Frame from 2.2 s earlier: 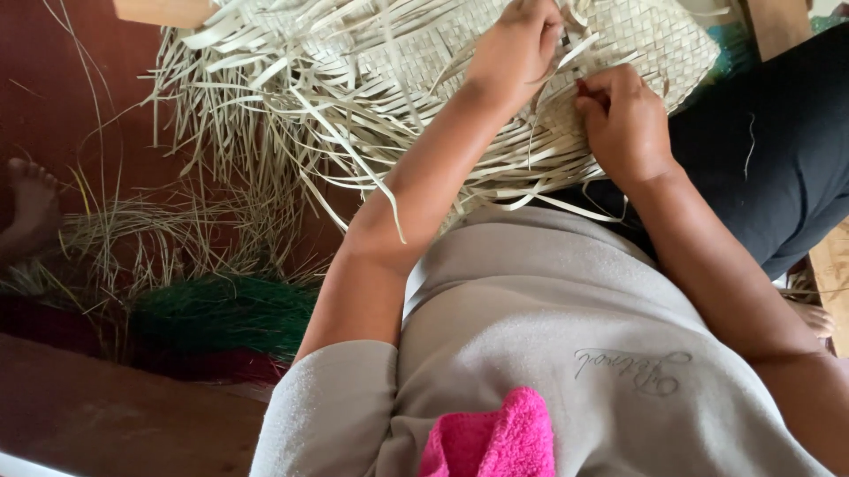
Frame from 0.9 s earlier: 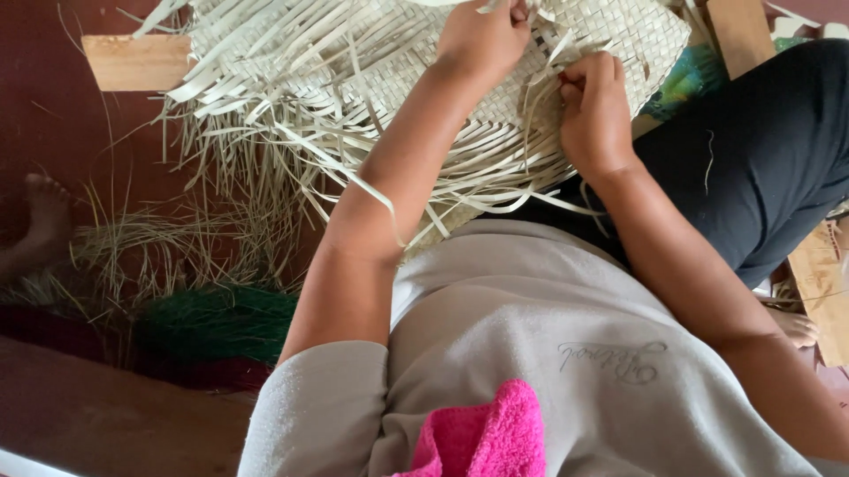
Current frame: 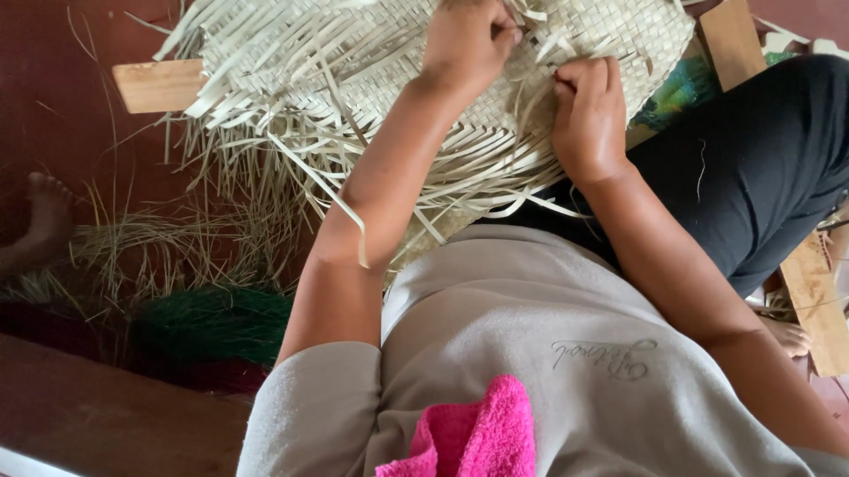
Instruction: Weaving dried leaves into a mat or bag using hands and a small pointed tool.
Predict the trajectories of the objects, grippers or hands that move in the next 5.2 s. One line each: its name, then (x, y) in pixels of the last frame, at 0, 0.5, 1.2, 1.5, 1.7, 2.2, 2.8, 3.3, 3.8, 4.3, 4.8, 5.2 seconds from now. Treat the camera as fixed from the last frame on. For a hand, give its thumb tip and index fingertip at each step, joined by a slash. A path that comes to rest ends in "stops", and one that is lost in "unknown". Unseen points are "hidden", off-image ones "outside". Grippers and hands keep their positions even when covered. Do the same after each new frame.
woven dried-leaf mat: (418, 77) (436, 77) (444, 70) (447, 72) (448, 71) (449, 74) (454, 64) (445, 65) (441, 62) (417, 63) (436, 54) (428, 56)
long dried leaf strip: (481, 9) (454, 3) (351, 141) (357, 136) (346, 126) (377, 168) (384, 97) (550, 149) (542, 66) (557, 60) (561, 74) (553, 49)
left hand: (512, 37)/(504, 42) (469, 16)/(467, 1) (271, 38)/(278, 13) (277, 55)/(370, 32) (310, 15)/outside (431, 14)/outside (371, 110)/(416, 86) (545, 286)/(545, 276) (547, 114)/(559, 98) (549, 6)/(543, 45) (533, 119)/(505, 128) (554, 72)/(542, 87)
right hand: (562, 90)/(563, 77) (562, 94)/(564, 83) (563, 89)/(565, 77) (563, 88)/(563, 75) (563, 94)/(564, 80) (563, 93)/(568, 80) (567, 86)/(570, 72) (567, 84)/(571, 72) (554, 107)/(550, 93) (538, 117)/(529, 120) (551, 101)/(541, 103) (558, 87)/(527, 89)

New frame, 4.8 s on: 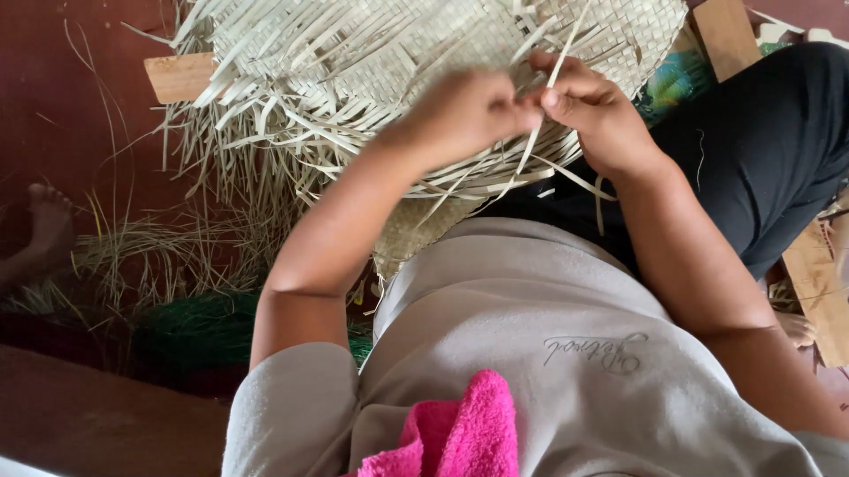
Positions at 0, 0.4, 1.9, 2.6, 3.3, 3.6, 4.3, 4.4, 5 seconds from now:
woven dried-leaf mat: (431, 56) (423, 58) (449, 64) (442, 62) (427, 46) (448, 49) (441, 52) (438, 60) (437, 61)
long dried leaf strip: (554, 73) (545, 48) (435, 60) (462, 62) (452, 56) (473, 69) (478, 111) (457, 111) (363, 113)
left hand: (528, 117)/(500, 127) (547, 71)/(536, 86) (311, 8)/(311, 10) outside/(370, 6) (478, 71)/(480, 72) (447, 96)/(461, 98) (455, 100)/(471, 86) (512, 147)/(546, 119) (516, 165)/(497, 163)
right hand: (545, 99)/(535, 102) (551, 85)/(521, 88) (531, 132)/(525, 141) (527, 134)/(520, 143) (523, 132)/(520, 141) (527, 128)/(521, 138) (527, 133)/(518, 140) (528, 138)/(518, 125) (535, 115)/(519, 133)

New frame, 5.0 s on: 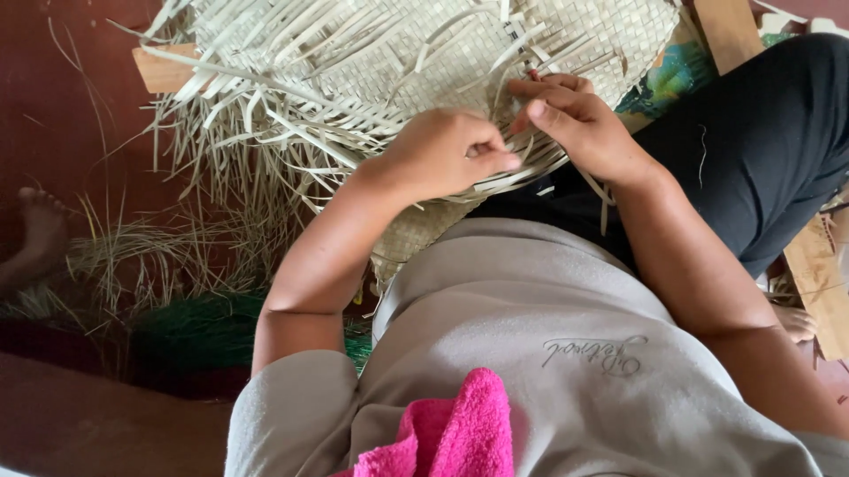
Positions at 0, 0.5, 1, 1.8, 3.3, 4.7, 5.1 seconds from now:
woven dried-leaf mat: (431, 60) (408, 55) (422, 67) (457, 72) stops
small red pointed tool: (533, 76) (543, 113) stops
long dried leaf strip: (358, 113) (526, 227) (534, 29) (511, 171) (475, 154) (540, 147) (630, 219)
left hand: (512, 163)/(494, 161) outside (562, 84)/(554, 72) (513, 176)/(489, 167) (487, 261)/(473, 268) (686, 267)/(689, 247) (654, 230)/(660, 215)
right hand: (531, 112)/(515, 130) (535, 118)/(531, 107) outside (536, 165)/(524, 142) (498, 239)/(522, 238) (714, 248)/(711, 253) (676, 206)/(687, 201)

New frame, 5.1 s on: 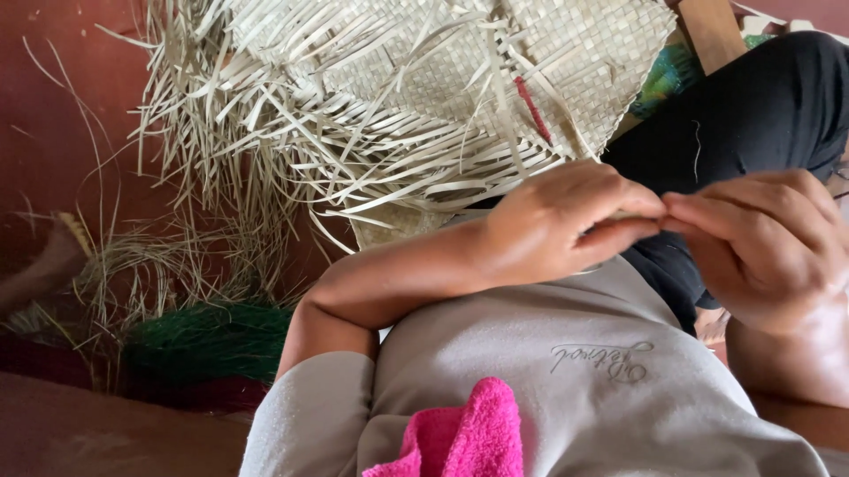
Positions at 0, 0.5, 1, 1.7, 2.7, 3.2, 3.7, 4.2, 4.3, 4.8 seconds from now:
woven dried-leaf mat: (444, 66) (444, 66) (444, 66) (444, 66) (423, 56) (415, 51) (457, 76) (463, 83) (467, 81) (451, 71)
small red pointed tool: (532, 109) (532, 109) (532, 109) (532, 109) (518, 94) (538, 71) (535, 74) (532, 109) stops
long dried leaf strip: (624, 216) (598, 193) (617, 200) (582, 168) (497, 144) (538, 57) (494, 14) (494, 41) (498, 37) (468, 44)
left hand: (647, 227)/(653, 212) (626, 198)/(628, 188) (610, 196)/(618, 195) (586, 181)/(584, 163) (491, 132)/(490, 145) (525, 45)/(527, 52) (478, 15)/(481, 19) (473, 26)/(475, 26) (472, 25)/(472, 25) (449, 21)/(454, 19)
right hand: (669, 202)/(680, 198) (648, 177)/(649, 180) (626, 171)/(635, 162) (605, 154)/(608, 157) (534, 116)/(544, 101) (551, 93)/(555, 76) (548, 92)/(552, 80) (639, 75)/(689, 38) (598, 100)/(607, 90) (652, 79)/(600, 52)

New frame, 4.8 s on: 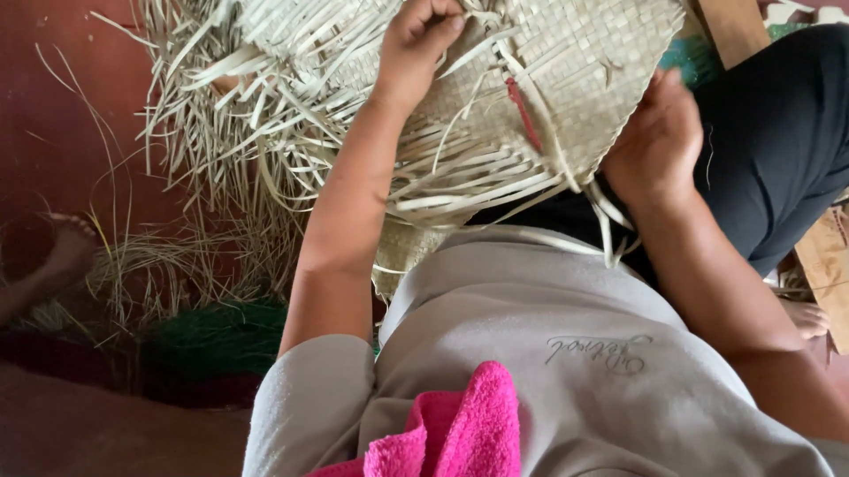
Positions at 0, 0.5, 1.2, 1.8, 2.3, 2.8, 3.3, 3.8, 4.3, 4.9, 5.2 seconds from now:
woven dried-leaf mat: (458, 77) (466, 82) (531, 79) (560, 51) (557, 45) (560, 46) (552, 43) (530, 40) (522, 50) (512, 53) (501, 54)
small red pointed tool: (524, 113) (524, 113) (524, 113) (775, 103) (791, 93) (771, 95) (809, 82) (792, 80) (781, 75) (740, 64) (722, 70)
long dried leaf strip: (475, 50) (475, 53) (609, 71) (614, 77) (668, 73) (713, 56) (618, 27) (649, 59) (680, 27) (598, 13) (655, 52)
left hand: (457, 28)/(461, 27) (464, 34)/(473, 28) (646, 124)/(645, 121) (652, 96)/(655, 94) (667, 82)/(664, 83) (711, 67)/(718, 61) (653, 62)/(654, 70) (656, 46)/(655, 43) (648, 43)/(651, 46) (625, 38)/(632, 35) (619, 46)/(624, 44)
right hand: (657, 84)/(604, 58) (738, 137)/(709, 116) (799, 194)/(795, 174) (685, 148)/(699, 136) (700, 144)/(714, 133) (689, 140)/(698, 80) (700, 132)/(727, 73) (689, 136)/(716, 101) (694, 132)/(709, 97) (687, 104)/(705, 79) (678, 104)/(694, 79)

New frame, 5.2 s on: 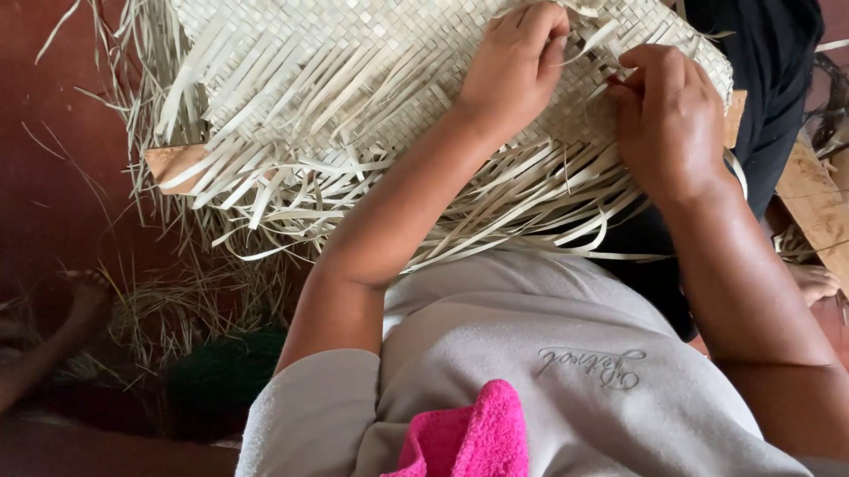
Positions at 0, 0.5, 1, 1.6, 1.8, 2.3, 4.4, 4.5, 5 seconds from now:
woven dried-leaf mat: (431, 69) (423, 74) (426, 70) (424, 73) (428, 73) (425, 71) (440, 69) (434, 69) (448, 81)
small red pointed tool: (614, 81) (611, 88) (626, 83) (609, 82) (608, 83) (607, 82) (600, 81) (600, 86) (603, 100)
long dried leaf strip: (590, 42) (548, 38) hidden hidden hidden hidden hidden hidden (504, 55)
left hand: (555, 40)/(557, 39) (549, 36)/(542, 37) (568, 32)/(568, 27) (553, 24)/(557, 25) (555, 29)/(560, 29) (557, 15)/(563, 19) unknown
right hand: (624, 90)/(634, 64) (625, 99)/(636, 89) (633, 99)/(642, 82) (620, 92)/(623, 76) (619, 94)/(620, 77) (617, 93)/(618, 75) (609, 99)/(608, 80) (610, 101)/(610, 83) (613, 111)/(613, 93)

